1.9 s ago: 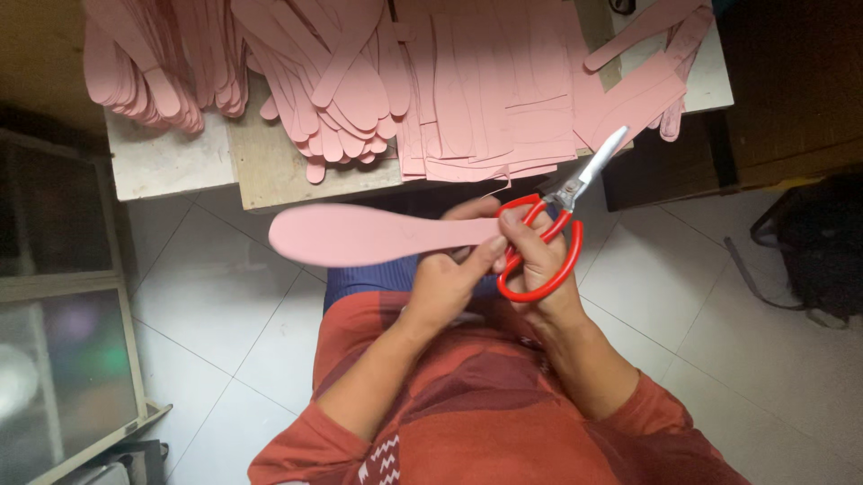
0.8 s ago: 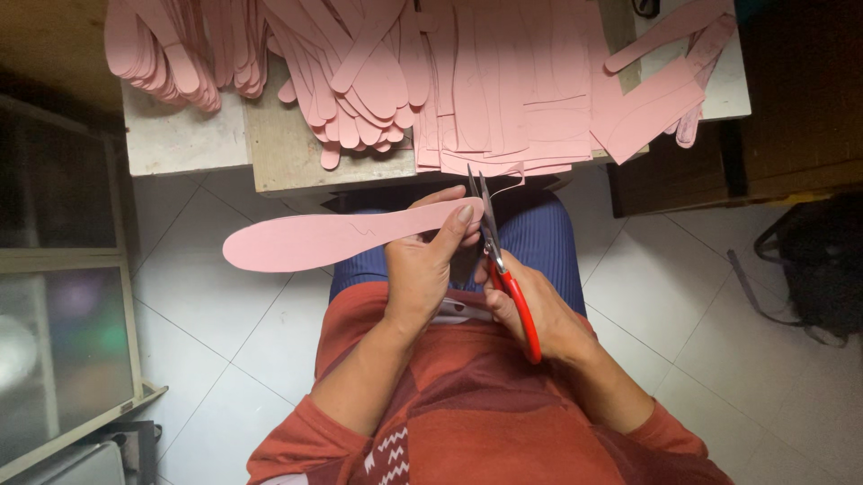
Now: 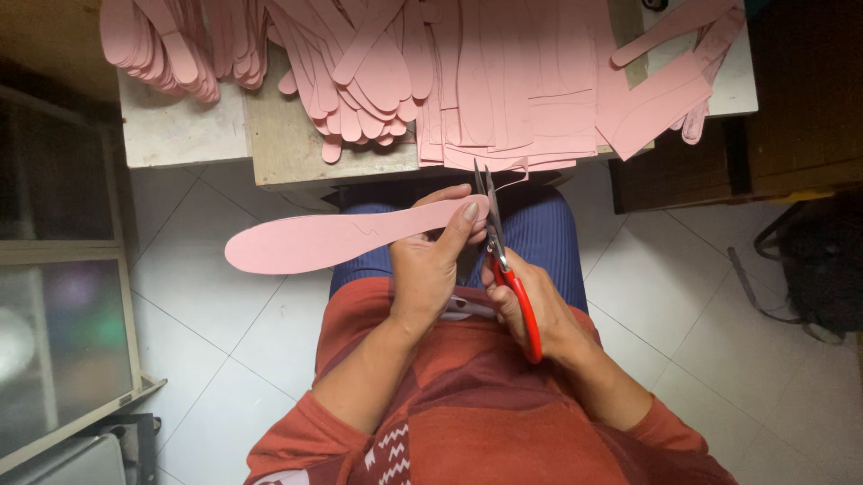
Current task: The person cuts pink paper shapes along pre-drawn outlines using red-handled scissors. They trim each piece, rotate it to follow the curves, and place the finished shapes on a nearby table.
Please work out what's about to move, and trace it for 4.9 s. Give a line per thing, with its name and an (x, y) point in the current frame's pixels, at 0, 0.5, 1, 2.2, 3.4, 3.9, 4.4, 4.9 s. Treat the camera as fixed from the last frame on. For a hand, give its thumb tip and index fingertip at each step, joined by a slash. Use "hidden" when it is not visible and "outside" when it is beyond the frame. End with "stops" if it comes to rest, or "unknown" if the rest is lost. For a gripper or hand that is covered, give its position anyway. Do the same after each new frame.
red-handled scissors: (504, 265) (504, 265) (504, 265) (508, 271) (498, 255) (498, 248) (504, 261) (533, 231)
rounded pink paper cutout: (353, 236) (354, 232) (342, 212) (351, 190) (335, 180) (349, 27) (360, 35) (360, 35)
pink paper strip with drawn outline: (476, 71) (476, 71) (476, 71) (476, 71) (476, 71) (476, 71) (481, 42) (452, 14)
left hand: (469, 209)/(467, 189) (471, 208)/(469, 188) (463, 208)/(459, 186) (468, 222)/(447, 197) (433, 186)/(426, 170) (379, 65)/(353, 65) (495, 110)/(463, 51) (456, 54)/(463, 49)
right hand: (496, 292)/(489, 283) (500, 288)/(491, 284) (495, 289)/(500, 292) (505, 298)/(500, 288) (489, 269)/(480, 273) (485, 261)/(491, 269) (493, 275)/(519, 254) (518, 248)/(526, 247)

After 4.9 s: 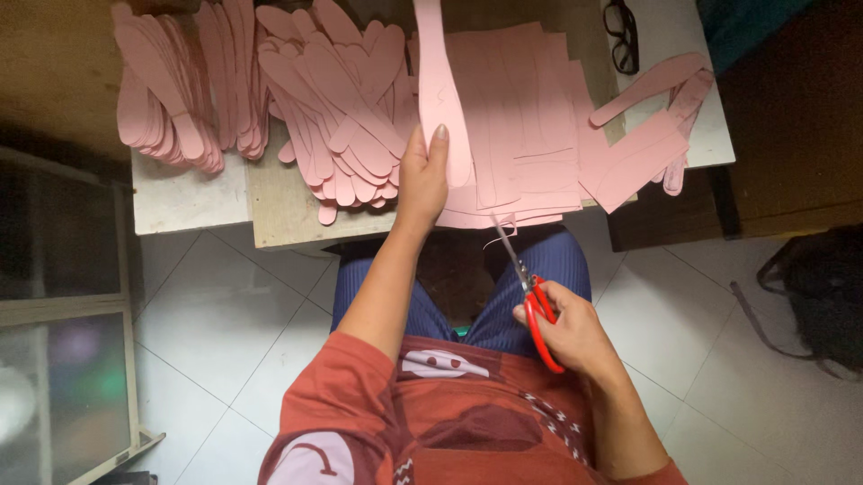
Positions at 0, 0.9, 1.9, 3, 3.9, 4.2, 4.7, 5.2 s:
red-handled scissors: (530, 290) (540, 316) (507, 352) (503, 359) (501, 358) (507, 363) (516, 382) (477, 298)
pink paper strip with drawn outline: (440, 92) (474, 247) (443, 249) (446, 291) (439, 295) (458, 317) (461, 321) (470, 330)
left hand: (445, 126)/(452, 119) (480, 294)/(478, 256) (455, 297)/(448, 256) (461, 309)/(443, 257) (433, 289)/(415, 243) (457, 309)/(443, 258) (459, 308)/(443, 258) (446, 291)/(429, 245)
right hand: (516, 308)/(525, 305) (515, 328)/(510, 316) (492, 355)/(490, 365) (498, 368)/(478, 348) (504, 378)/(490, 370) (483, 374)/(474, 342) (477, 372)/(474, 347) (479, 377)/(473, 334)

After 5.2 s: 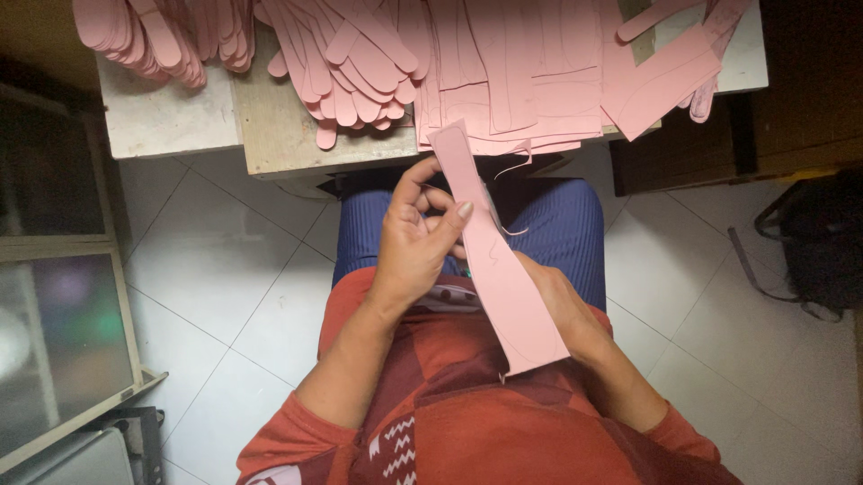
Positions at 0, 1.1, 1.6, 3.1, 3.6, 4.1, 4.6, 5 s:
red-handled scissors: (494, 218) (487, 216) (516, 259) (530, 236) (546, 215) (540, 210) (531, 219) (531, 225)
pink paper strip with drawn outline: (489, 247) (491, 263) (507, 283) (528, 289) (512, 280) (489, 276) (450, 278) (440, 287)
left hand: (464, 207)/(445, 160) (454, 192)/(440, 159) (476, 210)/(463, 175) (500, 191)/(494, 180) (515, 177)/(513, 166) (511, 174)/(510, 160) (494, 184)/(495, 172) (493, 194)/(494, 188)
right hand: (495, 297)/(488, 256) (494, 293)/(492, 276) (490, 283)/(473, 240) (507, 251)/(489, 215) (533, 220)/(500, 214) (533, 213)/(498, 219) (527, 222)/(510, 246) (529, 238)/(495, 224)

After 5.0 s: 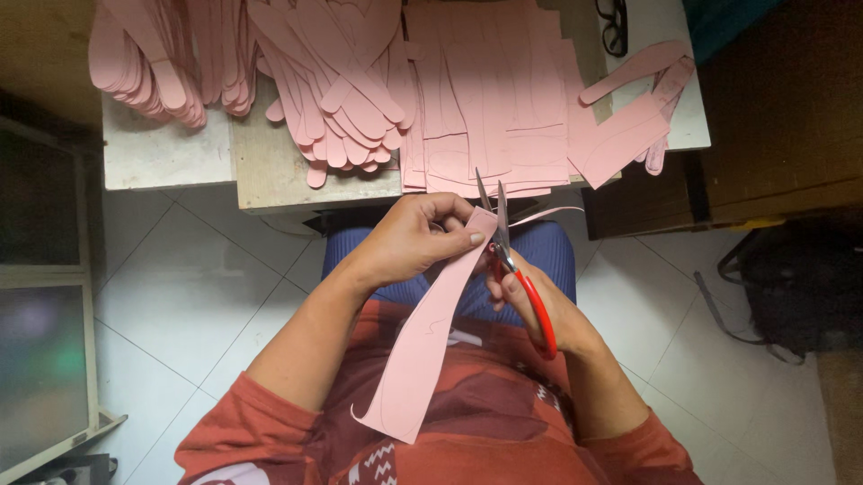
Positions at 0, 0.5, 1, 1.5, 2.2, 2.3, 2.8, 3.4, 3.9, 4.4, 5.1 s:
red-handled scissors: (512, 265) (518, 283) (522, 291) (513, 267) (514, 275) (513, 276) (505, 282) (505, 287) (499, 298) stops
pink paper strip with drawn outline: (427, 323) (407, 330) (393, 330) (383, 228) (382, 224) (378, 220) (370, 178) (382, 167) (390, 155) (397, 152) (420, 160)
left hand: (478, 236)/(479, 230) (470, 257)/(475, 248) (454, 253)/(465, 253) (483, 214)/(482, 193) (475, 226)/(473, 207) (472, 226)/(466, 207) (475, 229)/(449, 188) (475, 242)/(454, 193) (457, 253)/(437, 179) (449, 241)/(433, 185) (461, 245)/(437, 196)
right hand: (511, 277)/(480, 264) (508, 296)/(511, 303) (517, 303)/(531, 324) (510, 269)/(478, 284) (522, 282)/(486, 299) (519, 282)/(487, 303) (502, 287)/(480, 303) (506, 292)/(484, 305) (489, 304)/(498, 321) (482, 302)/(499, 325) (481, 303)/(484, 307)

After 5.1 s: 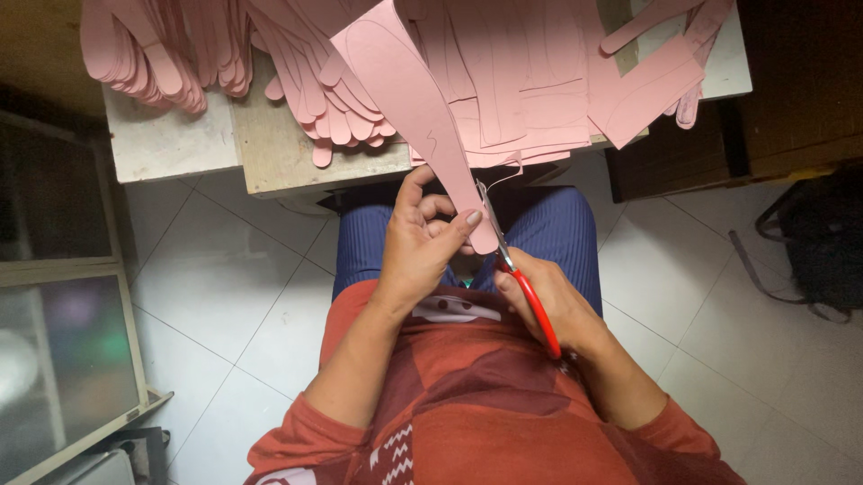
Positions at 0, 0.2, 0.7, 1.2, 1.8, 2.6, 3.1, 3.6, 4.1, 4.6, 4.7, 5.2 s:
red-handled scissors: (511, 267) (509, 268) (513, 269) (508, 272) (510, 273) (509, 273) (505, 278) (519, 286) (515, 286) (516, 270) stops
pink paper strip with drawn outline: (425, 128) (421, 130) (415, 142) (420, 155) (420, 160) (425, 161) (414, 165) (441, 184) (440, 182) (468, 217) (468, 218) (456, 214)
left hand: (473, 215)/(446, 165) (470, 213)/(441, 164) (442, 189)/(429, 161) (449, 203)/(429, 170) (453, 202)/(431, 170) (456, 202)/(433, 169) (435, 187)/(419, 167) (461, 205)/(450, 184) (451, 190)/(438, 163) (460, 202)/(450, 182) (461, 203)/(449, 183) (448, 196)/(437, 176)
right hand: (496, 274)/(500, 278) (495, 273)/(508, 285) (496, 270)/(512, 289) (495, 287)/(491, 277) (499, 278)/(501, 284) (499, 277)/(499, 281) (495, 284)/(500, 290) (503, 283)/(486, 262) (498, 281)/(494, 274) (497, 280)/(484, 246) (497, 281)/(482, 251) (497, 285)/(499, 284)

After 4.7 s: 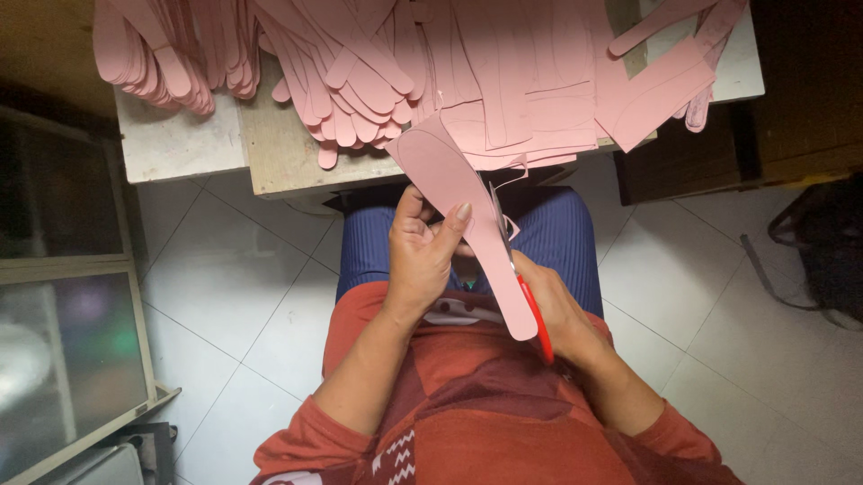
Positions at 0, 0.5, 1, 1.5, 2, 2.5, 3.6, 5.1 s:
pink paper strip with drawn outline: (471, 222) (458, 218) (479, 247) (474, 248) (461, 247) (485, 270) (479, 294) (456, 303)
left hand: (463, 208)/(451, 187) (450, 200)/(440, 180) (467, 213)/(458, 186) (463, 212)/(454, 189) (447, 202)/(437, 176) (474, 218)/(468, 192) (480, 220)/(478, 204) (488, 232)/(494, 219)
right hand: (499, 287)/(485, 255) (499, 290)/(501, 289) (498, 282)/(492, 263) (500, 283)/(496, 283) (497, 282)/(494, 292) (507, 277)/(486, 255) (497, 272)/(487, 262) (510, 268)/(506, 286)

